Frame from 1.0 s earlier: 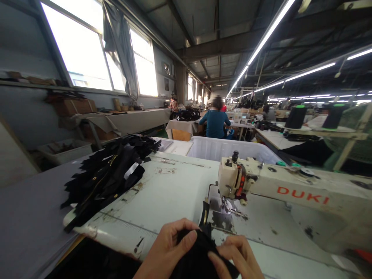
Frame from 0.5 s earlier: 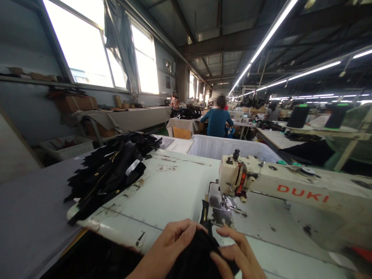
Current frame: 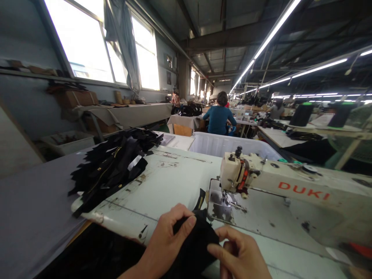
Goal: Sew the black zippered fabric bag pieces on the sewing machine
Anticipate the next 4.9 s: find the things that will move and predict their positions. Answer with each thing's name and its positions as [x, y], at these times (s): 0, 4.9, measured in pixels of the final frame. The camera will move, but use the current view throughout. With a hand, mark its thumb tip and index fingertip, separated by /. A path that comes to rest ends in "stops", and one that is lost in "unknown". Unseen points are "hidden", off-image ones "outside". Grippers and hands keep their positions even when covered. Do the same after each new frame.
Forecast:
black zippered fabric bag piece: [195, 244] [194, 193]
left hand: [196, 217]/[194, 231] [218, 210]/[223, 213]
right hand: [207, 245]/[210, 249] [233, 212]/[230, 212]

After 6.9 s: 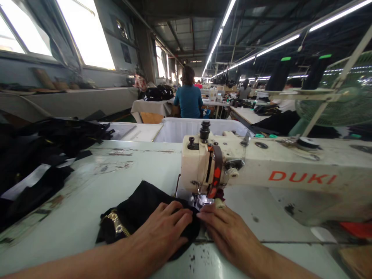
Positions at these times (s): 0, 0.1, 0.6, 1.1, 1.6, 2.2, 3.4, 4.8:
black zippered fabric bag piece: [142, 211] [142, 210] [147, 210] [146, 206] [143, 210] [142, 208] [145, 202] [146, 200]
left hand: [185, 237]/[193, 223] [185, 240]/[194, 223] [189, 229]/[198, 226] [185, 225]/[196, 225] [189, 231]/[194, 231] [190, 231]/[196, 223] [190, 222]/[199, 213] [193, 234]/[193, 228]
right hand: [212, 225]/[198, 217] [210, 230]/[193, 221] [212, 228]/[197, 215] [200, 226]/[196, 212] [210, 229]/[198, 226] [206, 225]/[195, 213] [214, 217]/[200, 209] [206, 226]/[202, 222]

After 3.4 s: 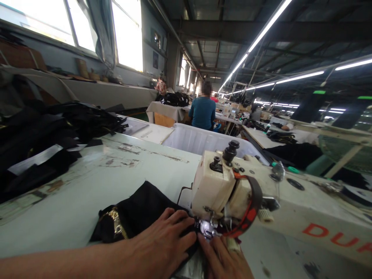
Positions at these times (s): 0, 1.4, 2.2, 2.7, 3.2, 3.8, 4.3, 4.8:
black zippered fabric bag piece: [142, 212] [145, 212] [143, 218] [146, 218] [154, 219] [155, 218] [144, 214] [145, 207]
left hand: [188, 253]/[199, 244] [189, 272]/[190, 262] [194, 258]/[188, 268] [197, 263]/[195, 268] [202, 277]/[200, 255] [194, 271]/[196, 246] [193, 262]/[200, 264] [193, 246]/[192, 249]
right hand: [216, 253]/[201, 237] [206, 265]/[201, 258] [208, 267]/[205, 257] [205, 273]/[197, 268] [204, 278]/[195, 261] [205, 278]/[199, 263] [204, 267]/[197, 261] unknown

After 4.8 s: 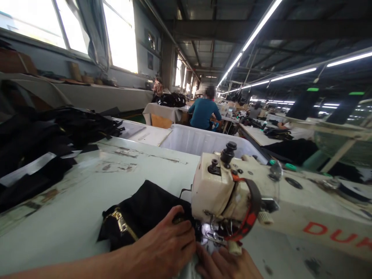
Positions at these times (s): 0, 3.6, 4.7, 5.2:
black zippered fabric bag piece: [144, 213] outside hidden hidden
left hand: [195, 250]/[194, 253] outside [74, 247]/[111, 219] unknown

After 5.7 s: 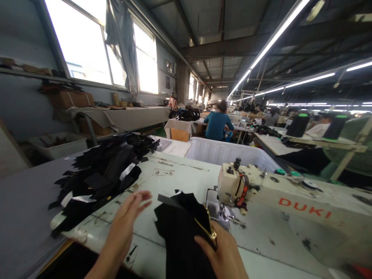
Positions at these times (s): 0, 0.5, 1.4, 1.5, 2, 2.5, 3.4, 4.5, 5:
black zippered fabric bag piece: [185, 236] [174, 258] [212, 273] [216, 272] outside outside outside outside outside
left hand: [142, 196]/[147, 195] [168, 224]/[159, 236] [210, 244]/[206, 250] [212, 243]/[209, 248] outside/[215, 259] [211, 241]/[201, 243] [215, 259]/[223, 251] [214, 252]/[215, 258] [211, 255]/[211, 263]
right hand: [199, 237]/[200, 230] [218, 262]/[221, 258] [226, 240]/[225, 226] [228, 241]/[228, 219] [224, 266]/[230, 269] [222, 266]/[226, 268] [232, 246]/[241, 262] unknown

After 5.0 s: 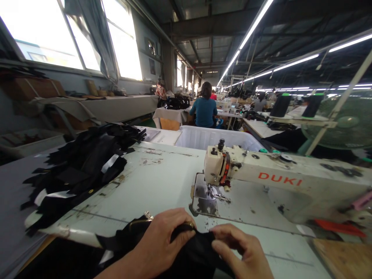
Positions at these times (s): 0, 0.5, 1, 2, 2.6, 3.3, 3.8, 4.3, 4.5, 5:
black zippered fabric bag piece: [189, 257] [180, 258] [175, 222] [168, 206] [167, 208] [166, 207] [165, 206] [166, 205] [166, 205] [171, 193]
left hand: [193, 230]/[193, 237] [190, 230]/[190, 236] [201, 197]/[201, 195] [206, 210]/[212, 204] [207, 212]/[212, 206] [207, 212]/[211, 209] [205, 214]/[212, 205] [204, 215]/[214, 203] [205, 215]/[215, 203] [202, 210]/[214, 200]

